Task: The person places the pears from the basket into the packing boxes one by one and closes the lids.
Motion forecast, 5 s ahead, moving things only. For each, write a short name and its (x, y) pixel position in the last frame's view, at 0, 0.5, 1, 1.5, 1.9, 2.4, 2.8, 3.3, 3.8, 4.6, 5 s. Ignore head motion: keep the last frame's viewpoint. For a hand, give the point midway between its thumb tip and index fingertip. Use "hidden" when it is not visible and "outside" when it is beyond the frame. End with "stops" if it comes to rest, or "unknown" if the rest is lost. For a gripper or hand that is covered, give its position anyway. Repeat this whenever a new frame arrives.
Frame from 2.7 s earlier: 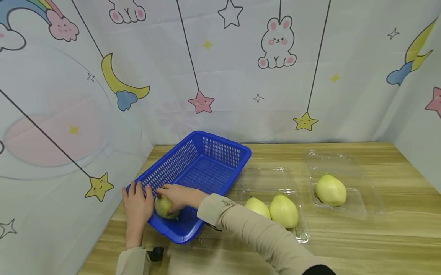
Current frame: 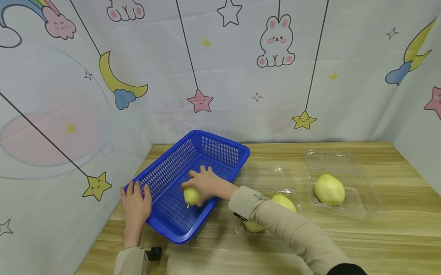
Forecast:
yellow pear: (193, 194) (195, 191) (199, 187) (208, 179) (217, 173) (235, 169) (244, 172) (257, 174) (274, 178) (297, 182) (313, 185)
right hand: (187, 196) (188, 194) (191, 191) (200, 183) (209, 177) (225, 175) (235, 177) (247, 179) (264, 181) (287, 186) (301, 188)

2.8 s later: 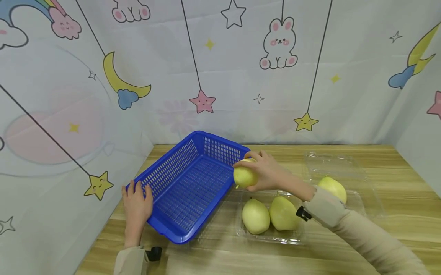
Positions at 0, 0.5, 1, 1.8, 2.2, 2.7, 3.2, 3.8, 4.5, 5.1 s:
yellow pear: (245, 173) (259, 175) (276, 180) (299, 184) (314, 187) (333, 188) (348, 189) (359, 193) (361, 198) (361, 198)
right hand: (236, 178) (248, 180) (265, 183) (289, 188) (303, 190) (319, 191) (335, 192) (347, 195) (351, 202) (352, 200)

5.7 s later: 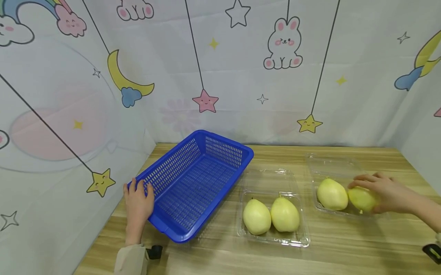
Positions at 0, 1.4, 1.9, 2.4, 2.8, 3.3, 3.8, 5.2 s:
left hand: (144, 182) (139, 180) (139, 179) (141, 179) (153, 179) (174, 175) (205, 180) (248, 188)
right hand: (354, 199) (352, 202) (354, 202) (356, 200) (354, 199) (344, 196) (333, 194) (293, 186)

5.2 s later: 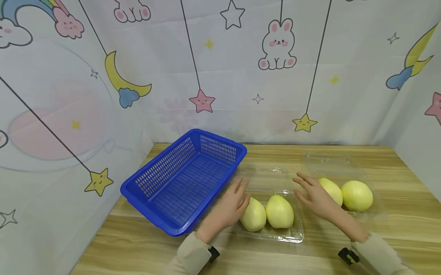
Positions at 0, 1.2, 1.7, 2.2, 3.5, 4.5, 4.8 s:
clear plastic clamshell box: (267, 205) (269, 206) (272, 204) (273, 202) (274, 199) (274, 201) (274, 205)
left hand: (244, 186) (234, 179) (234, 178) (234, 177) (231, 170) (235, 175) (235, 177)
right hand: (288, 184) (292, 179) (295, 177) (297, 176) (299, 164) (304, 177) (302, 180)

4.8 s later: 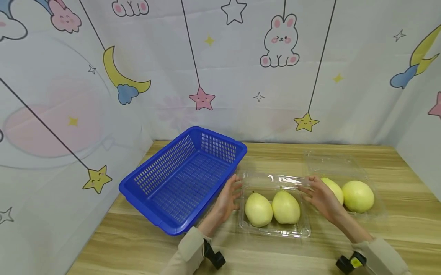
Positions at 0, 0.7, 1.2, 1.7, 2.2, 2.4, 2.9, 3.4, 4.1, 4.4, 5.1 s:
left hand: (235, 176) (239, 186) (237, 192) (236, 202) (238, 211) (239, 215) (240, 220) (242, 222) (240, 222) stops
right hand: (303, 180) (300, 189) (305, 199) (307, 211) (303, 220) (301, 222) stops

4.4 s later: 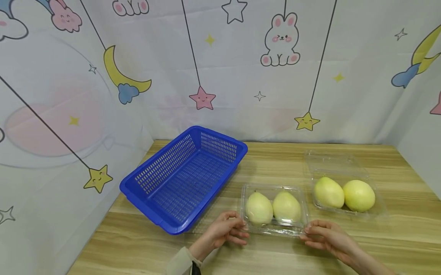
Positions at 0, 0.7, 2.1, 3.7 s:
left hand: (240, 221) (240, 219) (232, 212) (266, 173)
right hand: (301, 227) (301, 224) (305, 228) (339, 204)

